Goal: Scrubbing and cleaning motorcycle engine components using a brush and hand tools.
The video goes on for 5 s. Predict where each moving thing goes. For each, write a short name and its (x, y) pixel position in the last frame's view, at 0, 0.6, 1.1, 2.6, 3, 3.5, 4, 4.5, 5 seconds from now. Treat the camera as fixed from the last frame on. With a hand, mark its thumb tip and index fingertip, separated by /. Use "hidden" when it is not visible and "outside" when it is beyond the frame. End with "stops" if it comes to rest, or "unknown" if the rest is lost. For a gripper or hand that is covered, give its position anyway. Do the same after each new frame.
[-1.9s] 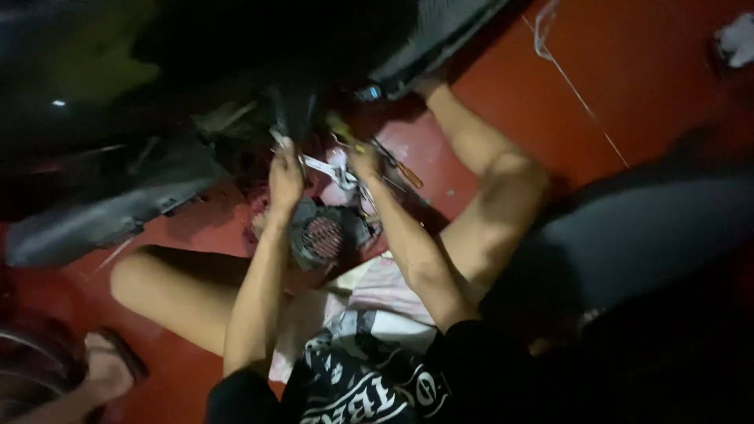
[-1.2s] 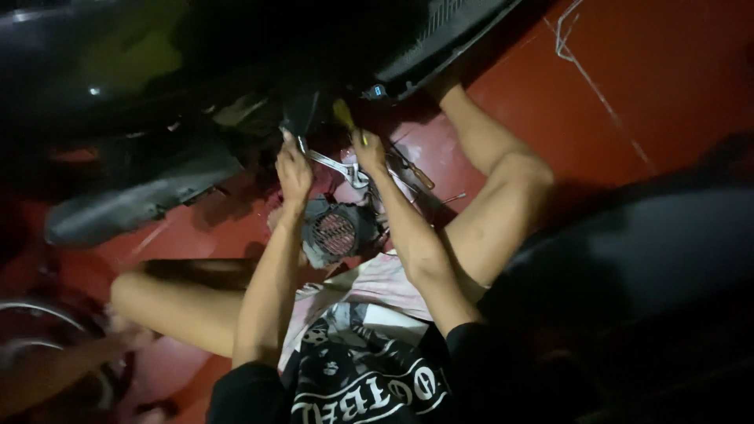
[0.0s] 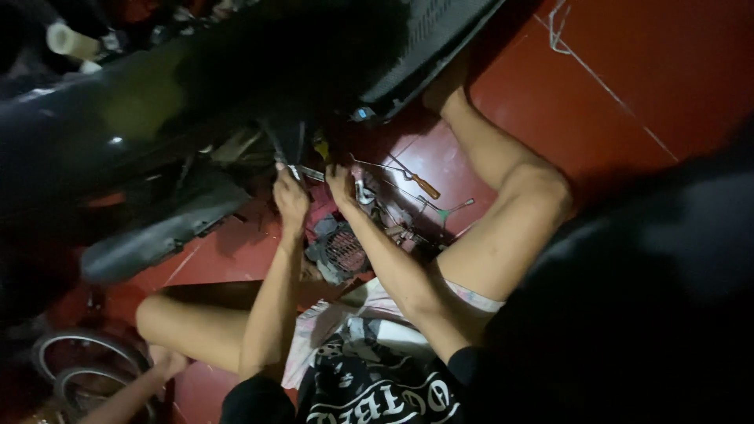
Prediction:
yellow-handled paintbrush: (324, 152) (330, 152) (369, 152) (374, 141) (354, 174) (379, 142) (407, 121) (358, 157) (366, 134)
left hand: (283, 170)/(292, 171) (285, 163)/(308, 172) (289, 157)/(311, 165) (288, 154)/(285, 159) (280, 177)/(280, 183) (282, 170)/(283, 174) (303, 159)/(305, 165) (301, 150)/(320, 156) (306, 154)/(299, 154)
right hand: (331, 164)/(332, 175) (339, 169)/(342, 167) (369, 171)/(371, 173) (370, 158)/(374, 161) (362, 189)/(366, 182) (382, 159)/(386, 155) (391, 126)/(408, 130) (365, 178)/(369, 172) (371, 162)/(378, 143)

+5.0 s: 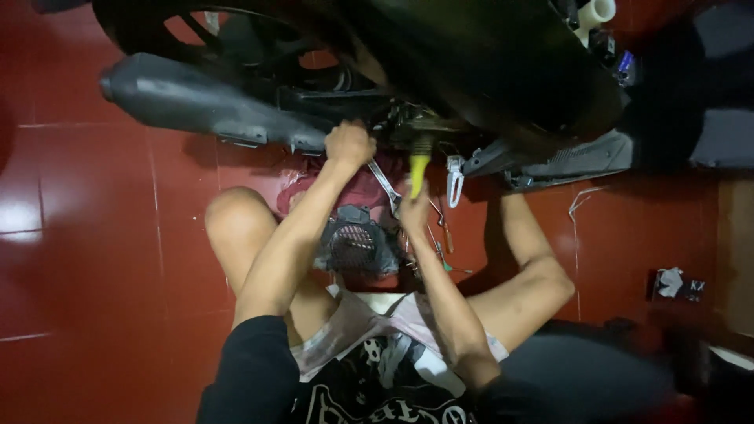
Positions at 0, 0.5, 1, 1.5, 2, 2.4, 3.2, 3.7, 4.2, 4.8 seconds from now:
yellow-handled paintbrush: (418, 166) (419, 173) (433, 176) (402, 170) (398, 141) (377, 111) hidden hidden (382, 130) (370, 124)
left hand: (370, 142)/(358, 136) (365, 107)/(369, 105) (367, 114)/(365, 96) (348, 121)/(350, 117) (347, 117)/(344, 116) (342, 120)/(342, 115) (321, 110)/(321, 107) (324, 104)/(321, 94) (322, 112)/(311, 111) (318, 112)/(303, 107)
right hand: (407, 187)/(419, 179) (407, 191)/(415, 185) (422, 187)/(424, 183) (405, 191)/(394, 188) (403, 145)/(390, 149) (383, 99)/(379, 100) (361, 88)/(366, 86) (393, 93)/(378, 93) (384, 124)/(377, 127) (373, 114)/(369, 129)

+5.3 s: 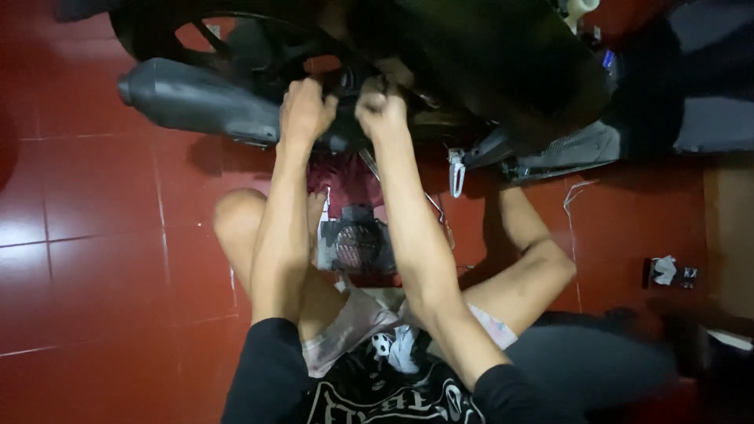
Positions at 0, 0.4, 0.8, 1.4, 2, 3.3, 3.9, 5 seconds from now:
yellow-handled paintbrush: (383, 87) (403, 97) (397, 112) (399, 97) (387, 91) (390, 100) (384, 160) (407, 142)
left hand: (330, 100)/(316, 97) (335, 100)/(322, 97) (340, 99)/(325, 89) (338, 100)/(328, 91) (337, 101)/(326, 91) (337, 111)/(323, 102) (344, 111)/(336, 104) (355, 109)/(343, 105)
right hand: (387, 74)/(387, 79) (397, 86)/(385, 94) (393, 109)/(386, 127) (383, 89)/(379, 97) (383, 85)/(382, 99) (352, 108)/(349, 116) (366, 174)/(369, 177) (400, 159)/(405, 140)

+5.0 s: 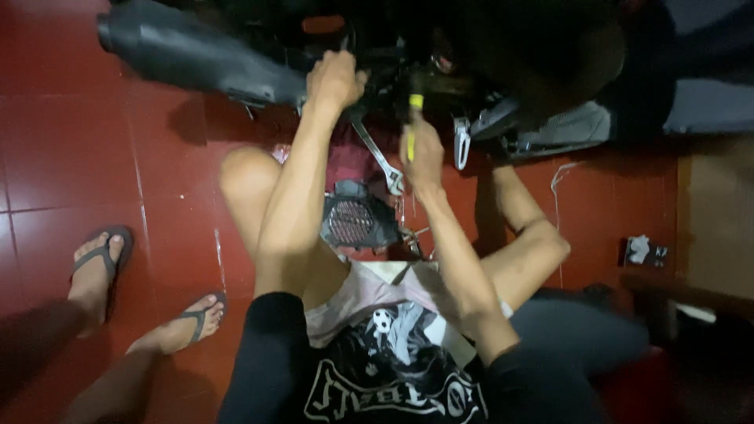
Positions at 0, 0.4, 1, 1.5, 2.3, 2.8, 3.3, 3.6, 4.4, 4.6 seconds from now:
yellow-handled paintbrush: (415, 115) (406, 130) (418, 99) (412, 114) (412, 115) (427, 116) (391, 123) (409, 127) (384, 124) (416, 131)
left hand: (360, 77)/(346, 72) (360, 80)/(347, 74) (362, 82)/(351, 77) (354, 83)/(341, 78) (352, 88)/(336, 81) (346, 94)/(329, 88) (340, 94)/(327, 86) (345, 94)/(331, 85) (341, 95)/(327, 81) (338, 95)/(329, 78)
right hand: (406, 133)/(413, 113) (405, 128)/(406, 111) (414, 105)/(417, 104) (408, 122)/(410, 110) (421, 120)/(410, 118) (425, 122)/(426, 112) (389, 128)/(387, 122) (399, 131)/(412, 119) (378, 133)/(388, 118) (414, 123)/(407, 121)

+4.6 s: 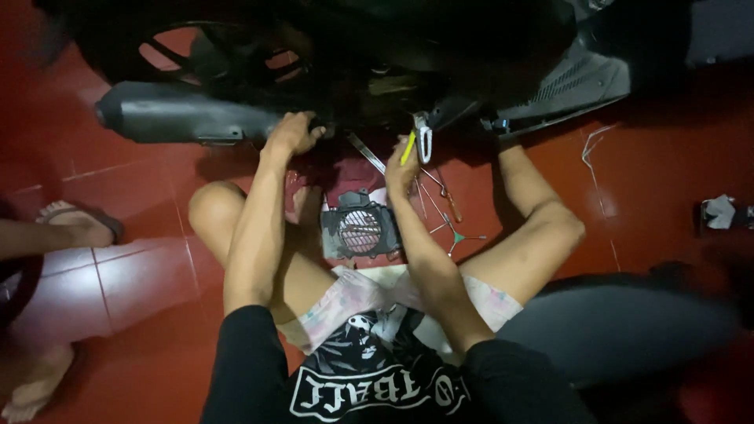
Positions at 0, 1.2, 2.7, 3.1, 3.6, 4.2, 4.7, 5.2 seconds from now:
yellow-handled paintbrush: (409, 146) (422, 143) (374, 153) (415, 144) (372, 147) (408, 146) (360, 150) (395, 151)
left hand: (320, 133)/(312, 119) (313, 133)/(309, 119) (316, 134)/(309, 123) (314, 130)/(310, 117) (316, 137)/(311, 126) (317, 142)/(310, 130) (320, 145)/(312, 128) (327, 142)/(323, 130)
right hand: (404, 139)/(398, 139) (413, 145)/(415, 148) (374, 174)/(380, 163) (406, 142)/(412, 141) (366, 163)/(377, 160) (400, 153)/(409, 145) (359, 169)/(364, 157) (386, 157)/(393, 149)

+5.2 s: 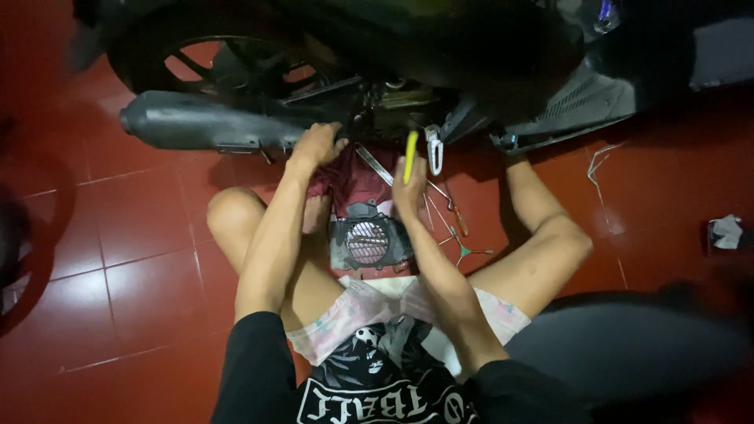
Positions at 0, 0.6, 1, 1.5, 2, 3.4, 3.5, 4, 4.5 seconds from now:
yellow-handled paintbrush: (410, 152) (388, 155) (403, 151) (408, 153) (373, 156) (427, 158) (400, 154) (387, 153) (424, 148)
left hand: (342, 143)/(339, 130) (346, 130)/(343, 137) (346, 132)/(343, 140) (343, 139)/(341, 148) (337, 136)/(333, 149) (355, 142)/(352, 140) (354, 148)/(351, 143) (362, 155)/(360, 136) (362, 155)/(360, 139)
right hand: (401, 158)/(408, 149) (382, 168)/(389, 164) (396, 163)/(403, 148) (394, 155)/(407, 154) (369, 170)/(373, 155) (413, 158)/(419, 159) (391, 164)/(397, 165) (384, 171)/(387, 160) (417, 156)/(425, 147)

